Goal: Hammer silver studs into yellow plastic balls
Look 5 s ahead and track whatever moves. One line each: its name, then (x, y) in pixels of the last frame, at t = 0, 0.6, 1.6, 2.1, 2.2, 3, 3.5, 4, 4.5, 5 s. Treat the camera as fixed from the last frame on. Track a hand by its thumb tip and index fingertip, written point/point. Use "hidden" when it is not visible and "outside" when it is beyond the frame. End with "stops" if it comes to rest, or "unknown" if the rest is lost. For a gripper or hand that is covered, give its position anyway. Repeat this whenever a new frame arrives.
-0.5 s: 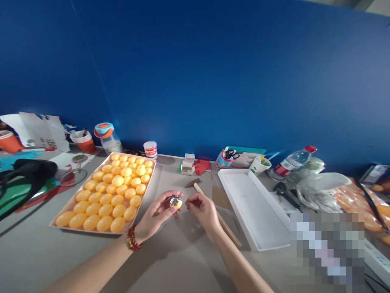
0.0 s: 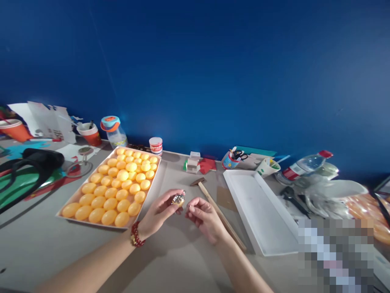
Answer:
yellow plastic ball with silver studs: (178, 200) (180, 205) (180, 207) (180, 207) (181, 207) (181, 208) (180, 207) (179, 210) stops
left hand: (177, 204)/(183, 193) (180, 207)/(185, 197) (178, 207)/(184, 198) (178, 208)/(185, 198) (178, 208)/(185, 198) (179, 209)/(185, 199) (181, 214)/(185, 198) (180, 213)/(186, 198) (179, 215)/(185, 199) (179, 216)/(186, 199)
right hand: (191, 208)/(192, 209) (188, 208)/(188, 210) (188, 208)/(188, 210) (187, 207)/(187, 210) (187, 207)/(187, 211) (186, 209)/(189, 213) (188, 212)/(188, 205) (181, 218)/(181, 203) (181, 219)/(182, 204) (184, 219)/(182, 206)

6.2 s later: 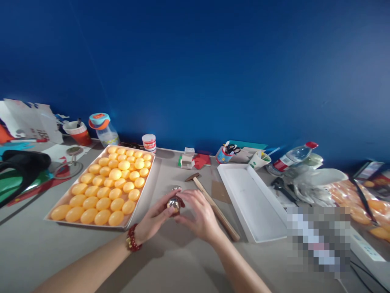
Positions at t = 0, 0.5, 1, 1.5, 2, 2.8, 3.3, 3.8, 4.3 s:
yellow plastic ball with silver studs: (174, 207) (168, 195) (164, 193) (165, 193) (167, 194) (176, 206) (176, 215) stops
hammer with wooden handle: (212, 204) (212, 200) (195, 206) (196, 207) (206, 202) (214, 204) stops
left hand: (172, 206)/(178, 190) (172, 198)/(174, 188) (170, 193)/(169, 184) (169, 195)/(168, 183) (169, 197)/(171, 185) (172, 207)/(180, 195) (173, 212)/(182, 197) (172, 214)/(182, 205) (175, 224)/(184, 211)
right hand: (178, 215)/(178, 195) (207, 195)/(204, 189) (190, 207)/(187, 205) (189, 207)/(188, 206) (196, 198)/(195, 197) (202, 193)/(204, 190) (172, 228)/(172, 206) (172, 229)/(172, 209) (172, 228)/(170, 207)

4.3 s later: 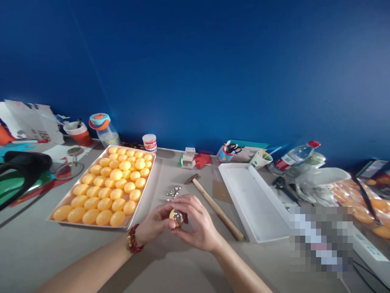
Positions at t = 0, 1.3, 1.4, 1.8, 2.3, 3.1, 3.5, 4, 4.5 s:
left hand: (176, 224)/(185, 211) (173, 215)/(185, 211) (175, 217)/(185, 211) (175, 218)/(185, 213) (175, 212)/(183, 210) (177, 218)/(185, 205) (177, 218)/(185, 207) (177, 219)/(184, 206) (175, 212)/(183, 205)

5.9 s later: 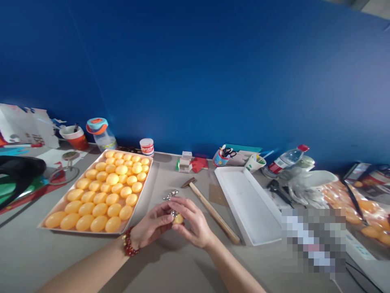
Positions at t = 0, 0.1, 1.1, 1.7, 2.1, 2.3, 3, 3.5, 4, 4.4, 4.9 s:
yellow plastic ball with silver studs: (177, 216) (177, 216) (157, 202) (166, 208) (169, 209) (171, 211) (171, 208) (172, 204) stops
small silver stud: hidden hidden hidden hidden (182, 201) (182, 201) (182, 202) (180, 208) (177, 209) stops
left hand: (173, 216)/(180, 202) (174, 216)/(180, 202) (165, 196)/(164, 202) (164, 200)/(171, 204) (172, 211)/(177, 198) (173, 214)/(178, 197) (172, 209)/(177, 195) stops
right hand: (175, 228)/(170, 206) (175, 226)/(170, 205) (175, 205)/(172, 206) (182, 204)/(181, 204) (182, 200)/(183, 199) (183, 200)/(183, 200) (185, 201)/(185, 200) (182, 209)/(182, 211) stops

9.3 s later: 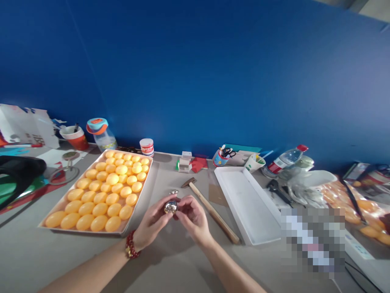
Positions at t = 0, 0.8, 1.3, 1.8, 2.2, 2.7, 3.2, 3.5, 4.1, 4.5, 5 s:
left hand: (171, 212)/(176, 196) (171, 215)/(175, 199) (173, 218)/(178, 201) (171, 212)/(181, 203) (171, 212)/(179, 203) (171, 212)/(176, 197) (172, 212)/(177, 196) (168, 207)/(175, 194) (168, 209)/(175, 197) stops
right hand: (179, 212)/(179, 208) (179, 213)/(177, 203) (180, 211)/(177, 205) (180, 212)/(178, 206) (180, 210)/(178, 206) (181, 209)/(177, 206) (181, 207)/(178, 206) (178, 209)/(177, 203) (176, 216)/(177, 200) (176, 217)/(176, 203) (174, 218)/(173, 203)

